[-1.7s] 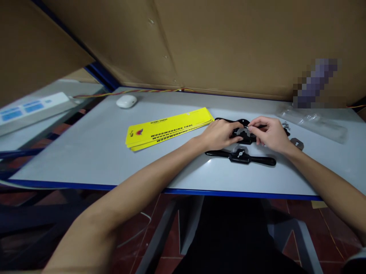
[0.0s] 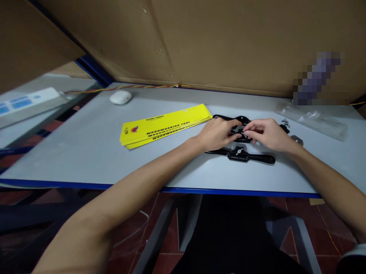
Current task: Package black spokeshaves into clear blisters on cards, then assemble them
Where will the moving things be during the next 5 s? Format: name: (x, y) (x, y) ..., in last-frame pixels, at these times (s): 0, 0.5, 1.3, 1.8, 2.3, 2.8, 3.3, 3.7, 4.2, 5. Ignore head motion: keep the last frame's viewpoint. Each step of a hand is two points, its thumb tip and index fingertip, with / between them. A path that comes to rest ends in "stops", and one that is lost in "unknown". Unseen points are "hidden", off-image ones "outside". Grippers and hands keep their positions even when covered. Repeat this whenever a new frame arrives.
right hand: (243, 134)/(244, 135) (241, 133)/(247, 137) (243, 139)/(250, 144) (242, 139)/(246, 136) (245, 141)/(248, 140) (242, 138)/(246, 137) (244, 140)/(248, 140) (241, 138)/(245, 137) (245, 134)/(245, 133) (245, 140)/(249, 138)

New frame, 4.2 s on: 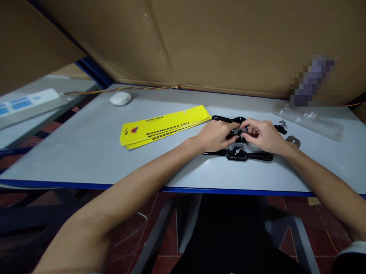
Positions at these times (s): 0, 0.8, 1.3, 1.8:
right hand: (243, 135)/(243, 133) (243, 140)/(247, 139) stops

